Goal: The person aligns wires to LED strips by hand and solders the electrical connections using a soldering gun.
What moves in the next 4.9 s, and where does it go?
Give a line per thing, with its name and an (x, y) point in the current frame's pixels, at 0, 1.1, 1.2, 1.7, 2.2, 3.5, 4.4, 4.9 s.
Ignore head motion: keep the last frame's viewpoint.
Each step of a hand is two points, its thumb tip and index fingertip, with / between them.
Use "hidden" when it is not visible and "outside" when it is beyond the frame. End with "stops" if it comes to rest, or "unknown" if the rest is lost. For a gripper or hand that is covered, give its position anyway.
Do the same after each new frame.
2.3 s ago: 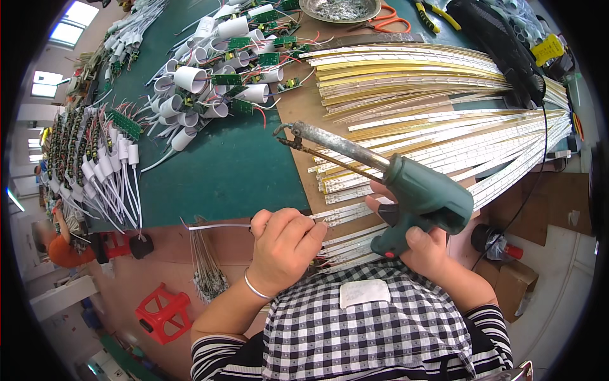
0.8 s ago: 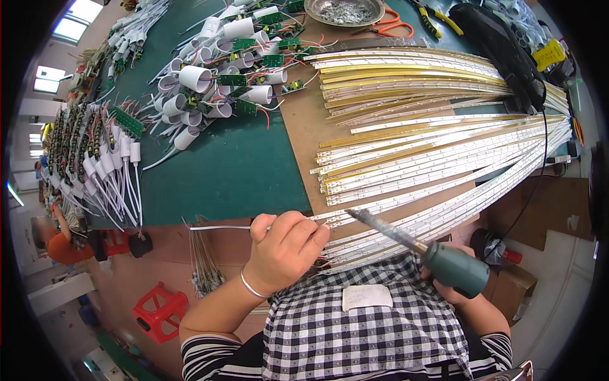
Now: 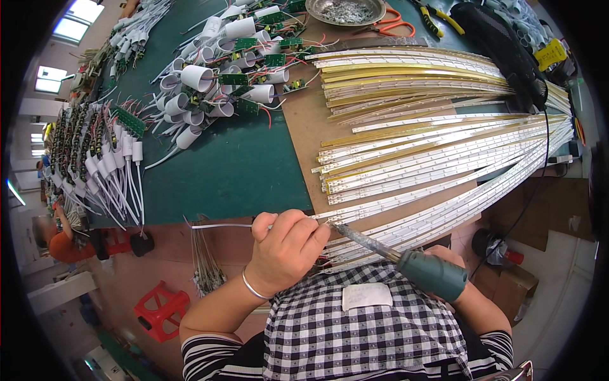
green soldering gun: (417, 267) (427, 267) (428, 267) (428, 266) (430, 267) (465, 222) (408, 168) (407, 168)
LED driver with white cap and cable: (248, 226) (248, 225) (248, 226) (245, 224) (249, 224) (249, 225) (247, 226) (233, 228)
long white LED strip: (404, 200) (404, 200) (404, 200) (404, 200) (404, 200) (404, 200) (404, 200) (351, 220)
left hand: (315, 240)/(324, 227) (314, 238)/(322, 228) (314, 238)/(322, 228) (315, 233)/(320, 228) (315, 232)/(317, 230) (316, 231)/(319, 229) (319, 231)/(319, 229) (313, 235)/(307, 225)

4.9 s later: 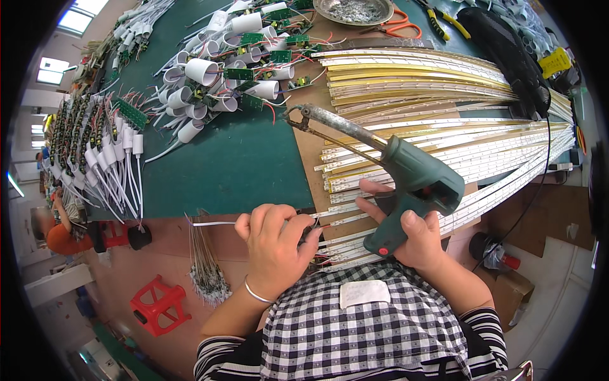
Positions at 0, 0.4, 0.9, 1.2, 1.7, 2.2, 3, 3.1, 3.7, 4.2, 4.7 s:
green soldering gun: (411, 169) (410, 169) (408, 170) (406, 172) (405, 171) (469, 263) (420, 269) (420, 269) (472, 193) (431, 186) (443, 185)
LED driver with white cap and cable: (233, 224) (244, 224) (246, 220) hidden hidden hidden hidden hidden hidden hidden hidden
long white LED strip: (352, 219) (353, 219) (354, 219) (405, 209) (405, 209) (405, 209) (405, 209) (405, 209) (405, 209) (405, 209) (364, 221)
left hand: (313, 233)/(308, 222) (317, 227)/(313, 223) (315, 231)/(317, 228) (316, 235)/(323, 229) (321, 240)/(329, 229) stops

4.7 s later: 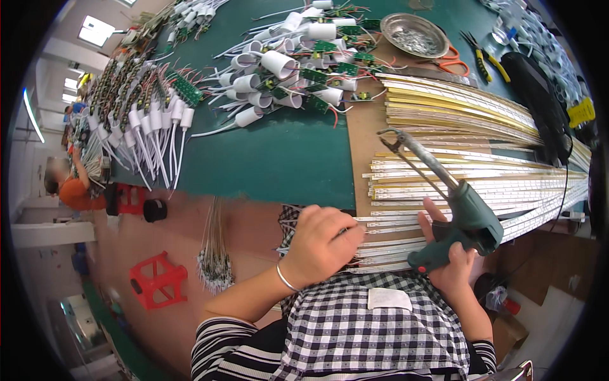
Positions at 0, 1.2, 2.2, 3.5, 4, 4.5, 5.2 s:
green soldering gun: (468, 210) (472, 203) (464, 209) (456, 206) (459, 207) (437, 288) (432, 287)
LED driver with white cap and cable: (248, 116) (264, 165) (280, 170) (308, 185) stops
left hand: (353, 240)/(362, 232) (303, 200)/(317, 183) (332, 204)/(339, 197) (342, 232)/(351, 227) (345, 233)/(354, 228) (350, 233)/(355, 228) (351, 234)/(356, 229)
right hand: (456, 246)/(455, 195) (460, 237)/(462, 186) (453, 245)/(452, 196) (447, 241)/(437, 200) (449, 241)/(440, 200) (436, 289)/(426, 279) (422, 306)/(430, 278)

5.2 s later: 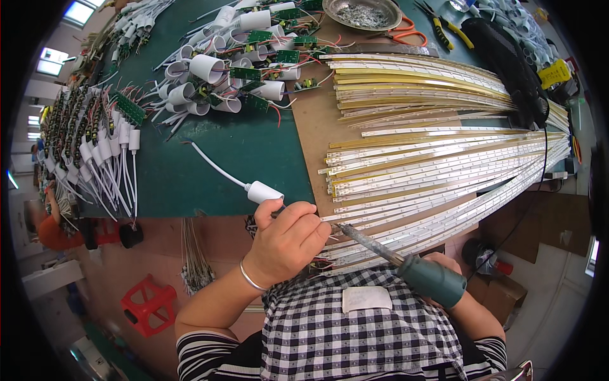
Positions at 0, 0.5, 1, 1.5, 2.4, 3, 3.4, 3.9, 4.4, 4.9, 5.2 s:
green soldering gun: (417, 272) (417, 273) (432, 276) (430, 274) (429, 275) (420, 274) (450, 260) (477, 175) (472, 183) (473, 190) (475, 189)
LED driver with white cap and cable: (265, 194) (263, 195) (261, 195) (262, 195) (264, 192) (262, 193) (261, 193) (261, 192) (263, 200) (260, 223) (247, 244)
long white LED strip: (404, 207) (404, 207) (404, 207) (404, 207) (404, 207) (404, 207) (404, 207) (404, 207) (388, 216) (385, 223) (388, 224)
right hand: (410, 293)/(413, 264) (409, 294)/(415, 268) (429, 285)/(425, 266) (416, 306)/(423, 265) (418, 295)/(424, 264) (411, 295)/(416, 263) (433, 282)/(432, 251) (476, 207)/(457, 163) (469, 217)/(454, 169) (470, 225)/(453, 176) (473, 224)/(458, 176)

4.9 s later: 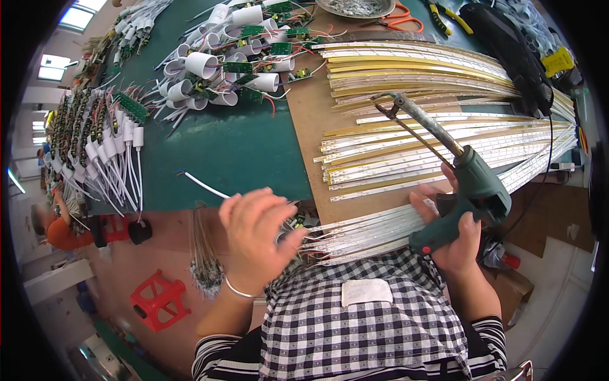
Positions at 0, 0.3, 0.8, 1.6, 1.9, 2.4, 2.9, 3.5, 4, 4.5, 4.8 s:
green soldering gun: (474, 178) (476, 178) (475, 175) (473, 174) (472, 174) (444, 179) (446, 172) hidden hidden (467, 206) (436, 252)
LED driver with white cap and cable: (257, 214) (246, 235) (275, 232) (275, 232) (275, 232) hidden hidden hidden hidden hidden hidden
tangled bunch of white-capped LED drivers: (202, 81) (202, 81) (202, 81) (210, 90) (241, 132) (246, 158) (249, 156) stops
left hand: (301, 227)/(291, 214) (285, 229)/(270, 225) (268, 111)/(273, 101) (270, 110)/(269, 114) (299, 183)/(306, 173) (302, 214)/(312, 201) (298, 210)/(309, 199) (315, 206)/(321, 201) (318, 208)/(322, 204) stops
right hand: (471, 215)/(454, 164) (474, 214)/(459, 164) (471, 209)/(459, 163) (468, 209)/(455, 162) (466, 210)/(454, 164) (438, 222)/(421, 169) (440, 212)/(424, 166) unknown

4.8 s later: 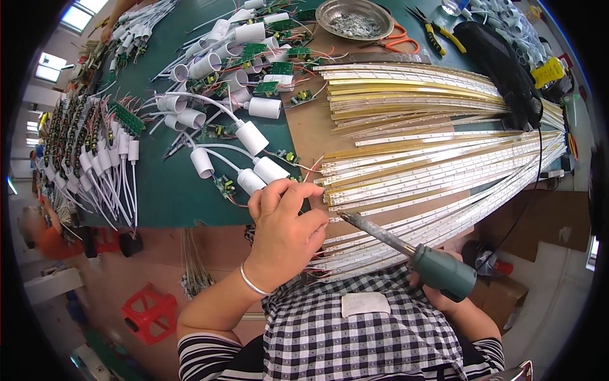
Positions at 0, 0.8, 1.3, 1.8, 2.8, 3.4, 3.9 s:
green soldering gun: (431, 265) (420, 270) (419, 270) (473, 212) (445, 186) stops
right hand: (421, 283)/(412, 267) (412, 290)/(410, 269) (408, 295)/(410, 270) (461, 247)/(438, 208) (438, 226)/(418, 178) (438, 226)/(413, 181) (435, 228)/(413, 180)

